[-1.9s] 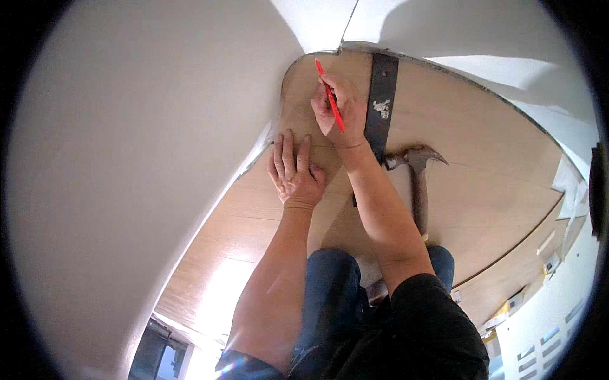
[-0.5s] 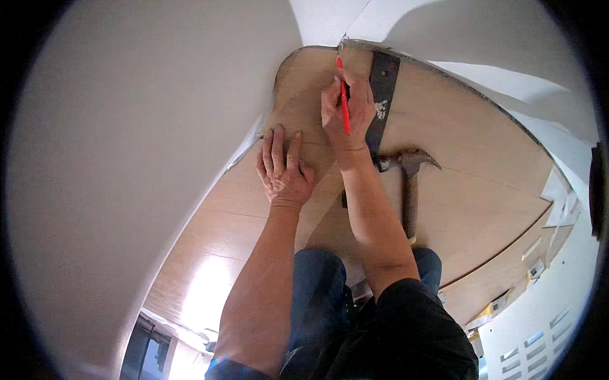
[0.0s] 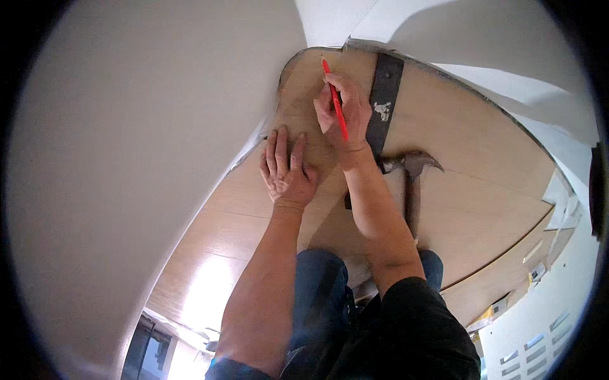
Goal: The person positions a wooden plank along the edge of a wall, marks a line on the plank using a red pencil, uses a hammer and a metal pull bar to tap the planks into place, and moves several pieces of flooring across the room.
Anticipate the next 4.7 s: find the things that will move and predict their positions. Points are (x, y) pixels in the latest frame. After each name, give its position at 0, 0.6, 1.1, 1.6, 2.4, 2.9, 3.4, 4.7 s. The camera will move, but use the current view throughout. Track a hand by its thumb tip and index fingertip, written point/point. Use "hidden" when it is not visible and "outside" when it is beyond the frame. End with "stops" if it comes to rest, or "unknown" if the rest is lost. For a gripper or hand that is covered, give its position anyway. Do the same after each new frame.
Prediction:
red pencil: (335, 98) (327, 91) (329, 93) (339, 95) (349, 96) (351, 95) (351, 96) (336, 93)
right hand: (322, 91)/(327, 75) (319, 86)/(318, 71) (319, 89)/(319, 74) (328, 87)/(332, 72) (340, 85)/(342, 73) (345, 83)/(346, 76) (345, 84)/(347, 76) (325, 85)/(328, 73)

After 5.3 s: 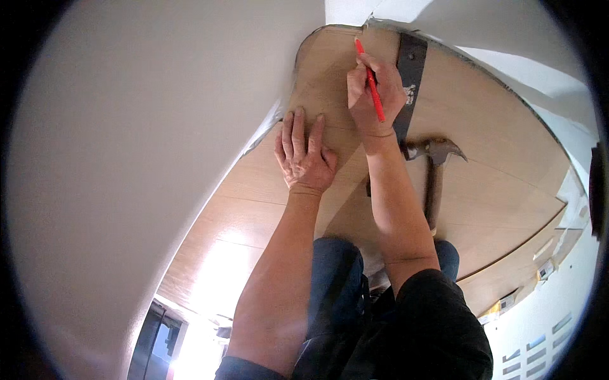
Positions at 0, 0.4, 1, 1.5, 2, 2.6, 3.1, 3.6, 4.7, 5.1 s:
red pencil: (370, 80) (372, 80) (358, 71) (355, 67) (354, 68) (356, 70) (352, 65) (353, 67) (347, 74) (344, 78)
right hand: (361, 65)/(363, 56) (365, 65)/(366, 57) (346, 62)/(348, 50) (342, 60)/(341, 45) (342, 61)/(339, 49) (342, 64)/(340, 50) (340, 57)/(337, 49) (340, 63)/(337, 53) (337, 67)/(329, 60) (331, 71)/(328, 65)

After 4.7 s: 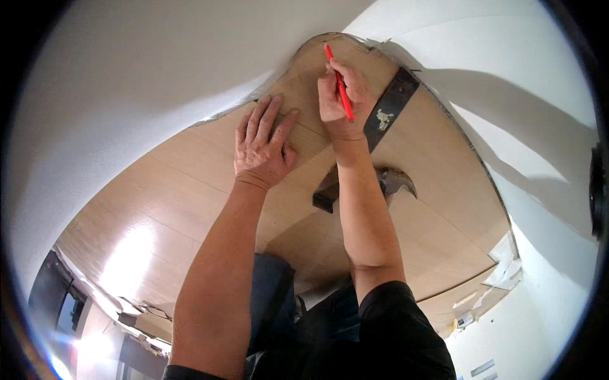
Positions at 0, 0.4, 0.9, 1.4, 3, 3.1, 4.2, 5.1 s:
red pencil: (340, 83) (336, 85) (333, 85) (330, 87) (333, 87) (333, 88) (332, 94) (331, 93)
left hand: (283, 144)/(295, 111) (284, 144)/(296, 110) (284, 144)/(296, 110) (284, 145)/(296, 110) (300, 154)/(310, 123) stops
right hand: (333, 73)/(331, 63) (326, 75)/(329, 68) (322, 77)/(323, 69) (318, 80)/(320, 71) (320, 79)/(320, 73) (320, 80)/(319, 73) (318, 85)/(315, 79) (315, 87)/(318, 79)

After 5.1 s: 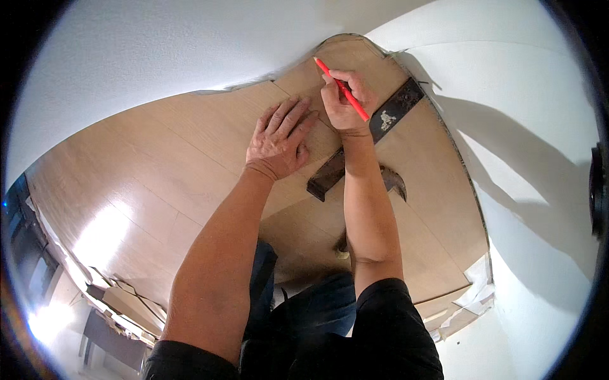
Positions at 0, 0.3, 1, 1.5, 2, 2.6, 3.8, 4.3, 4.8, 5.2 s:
red pencil: (343, 88) (347, 82) (344, 81) (352, 80) (360, 79) (367, 78) (366, 80) (351, 81) (344, 84) (341, 89)
right hand: (328, 80)/(333, 74) (334, 74)/(338, 68) (332, 73)/(337, 68) (340, 71)/(343, 65) (353, 66)/(356, 61) (360, 65)/(364, 63) (358, 68)/(362, 65) (343, 72)/(345, 66) (332, 75)/(334, 69) (329, 79)/(330, 74)

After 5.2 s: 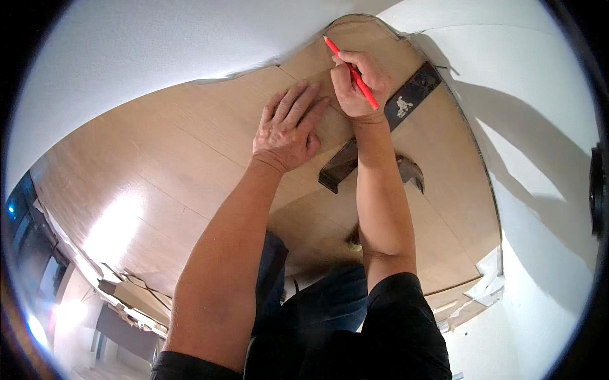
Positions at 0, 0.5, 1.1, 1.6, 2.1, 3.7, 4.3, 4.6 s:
red pencil: (352, 73) (347, 78) (335, 187) (333, 198) (333, 198) (344, 207) (395, 178) (365, 167)
black metal pull bar: (394, 115) (394, 115) (394, 115) (394, 115) (421, 105) (377, 222) stops
left hand: (309, 132)/(326, 99) (311, 132)/(327, 99) (304, 128)/(321, 99) (306, 117)/(315, 89) (404, 103)/(382, 73) (305, 123)/(310, 89) (305, 126)/(309, 94) (305, 127)/(311, 96)
right hand: (340, 63)/(340, 58) (336, 66)/(335, 62) (343, 191)/(342, 181) (467, 163)/(476, 157) (463, 159)/(474, 150) (350, 209)/(362, 200) (367, 204)/(381, 175) (369, 167)/(369, 155)

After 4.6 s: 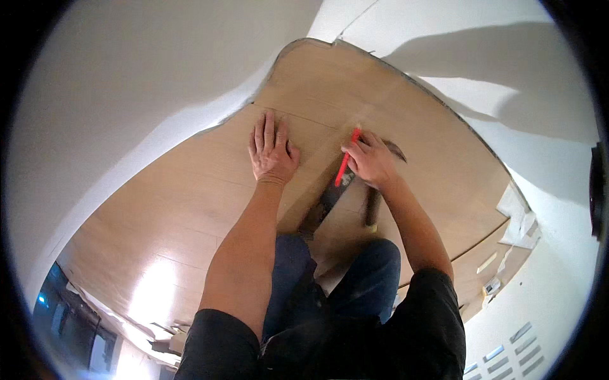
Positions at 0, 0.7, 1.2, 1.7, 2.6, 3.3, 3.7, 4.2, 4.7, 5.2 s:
red pencil: (347, 157) (352, 74) (352, 72) (354, 73) (355, 74) (357, 73) (356, 71) (365, 78) (290, 202) (290, 202)
right hand: (350, 155)/(345, 146) (337, 67)/(344, 60) (336, 68)/(343, 61) (339, 66)/(345, 61) (342, 65)/(349, 66) (344, 64)/(349, 62) (344, 62)/(350, 61) (349, 72)/(352, 69) (447, 121)/(451, 109) (358, 157)/(355, 141)

